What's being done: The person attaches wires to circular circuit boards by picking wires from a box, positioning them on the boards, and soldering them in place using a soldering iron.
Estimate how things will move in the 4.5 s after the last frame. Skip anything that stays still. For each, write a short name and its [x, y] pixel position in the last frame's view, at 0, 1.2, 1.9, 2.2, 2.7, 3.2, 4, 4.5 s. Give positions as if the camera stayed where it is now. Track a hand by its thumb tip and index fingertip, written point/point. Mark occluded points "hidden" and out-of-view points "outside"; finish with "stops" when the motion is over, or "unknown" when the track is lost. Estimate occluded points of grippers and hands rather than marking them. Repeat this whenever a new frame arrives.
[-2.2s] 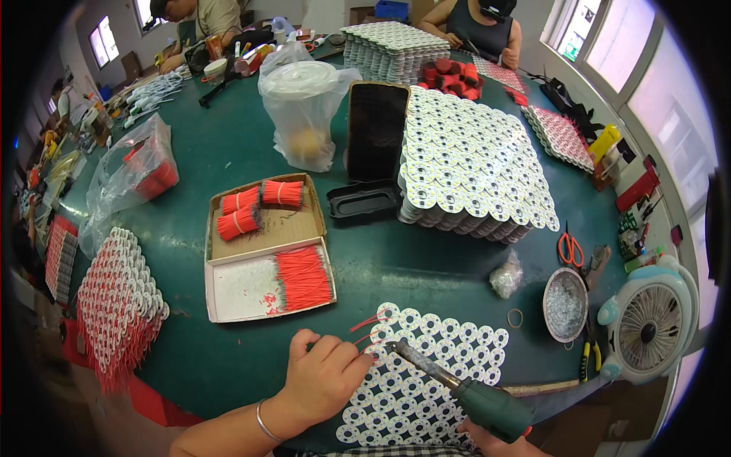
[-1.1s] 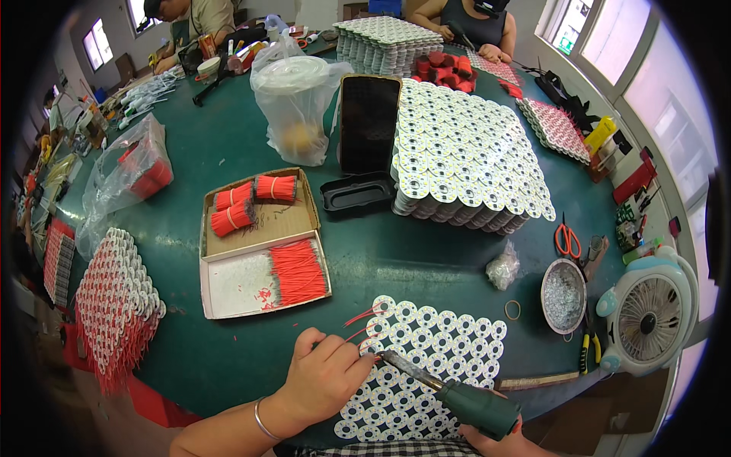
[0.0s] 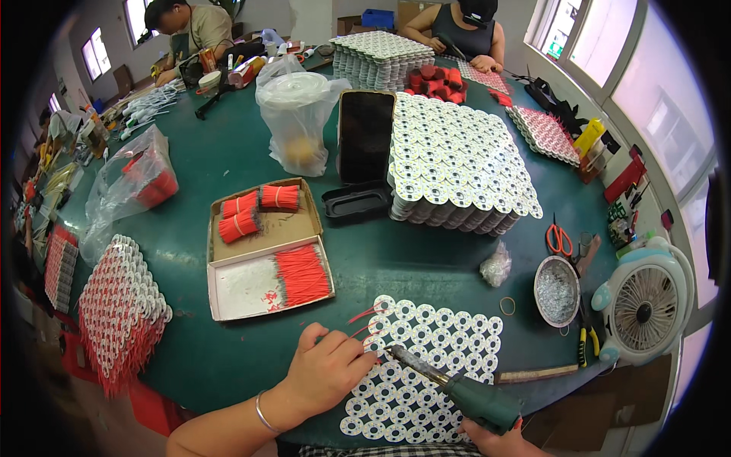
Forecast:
green soldering gun: [472, 398] [588, 365] [486, 404] [481, 408] [482, 407] [487, 406] [492, 404] [487, 409]
thin red wire: [376, 361] [369, 360] [367, 365] [368, 366] [367, 364] [367, 369] [366, 372] [372, 376]
left hand: [362, 364]/[371, 359] [352, 365]/[361, 362] [351, 374]/[356, 372] [351, 375]/[358, 371] [352, 374]/[359, 370] [354, 379]/[360, 375] [353, 379]/[359, 375] [359, 385]/[365, 382]
right hand: [465, 423]/[467, 409] [576, 388]/[569, 370] [470, 429]/[464, 419] [462, 437]/[455, 423] [460, 437]/[455, 420] unknown

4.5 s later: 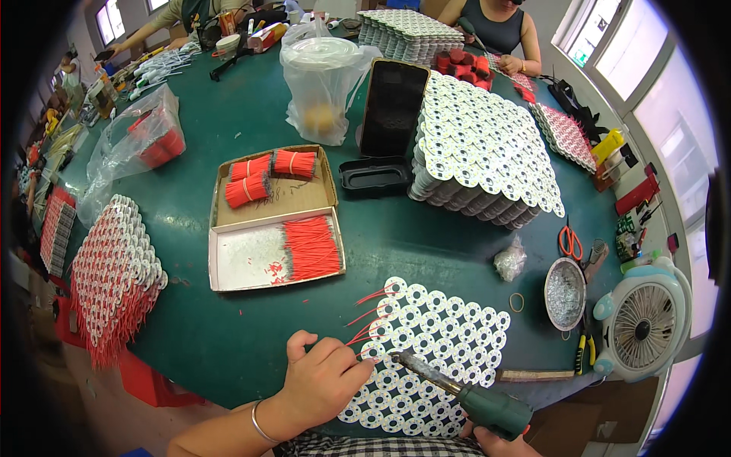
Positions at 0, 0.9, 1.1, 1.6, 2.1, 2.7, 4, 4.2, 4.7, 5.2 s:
green soldering gun: [484, 406] [474, 407] [487, 408] [477, 412] [464, 419] [476, 414] [506, 375] [505, 369] [507, 360] [502, 361]
thin red wire: [376, 361] [376, 359] [375, 361] [351, 359] stops
left hand: [361, 370]/[368, 368] [361, 370]/[368, 368] [362, 369]/[369, 368] [346, 379]/[356, 377] [347, 380]/[355, 376] [353, 378]/[356, 376] [353, 383]/[359, 379] [358, 386]/[365, 383] [314, 332]/[324, 322] [305, 225]/[310, 216]
right hand: [469, 425]/[469, 409] [463, 422]/[463, 405] [463, 427]/[462, 408] [459, 436]/[471, 405] [450, 436]/[453, 414] [454, 435]/[455, 418] [496, 406]/[487, 366] [493, 400]/[492, 364] [495, 388]/[498, 356] [488, 387]/[490, 353]

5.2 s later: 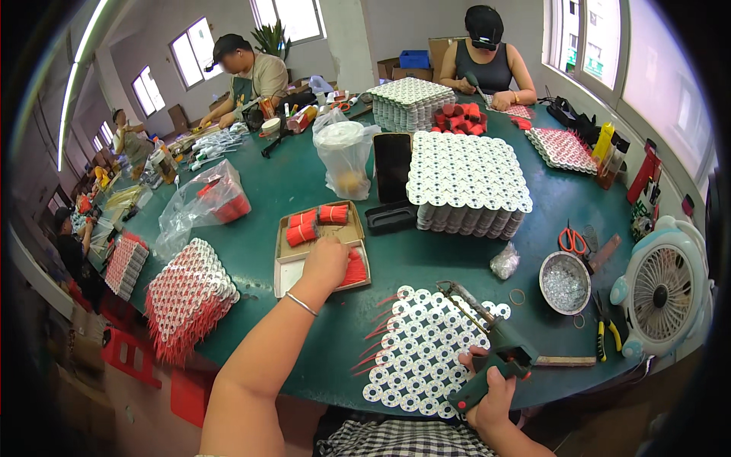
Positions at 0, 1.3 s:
left hand: [344, 259]/[347, 253] [356, 250]/[358, 245]

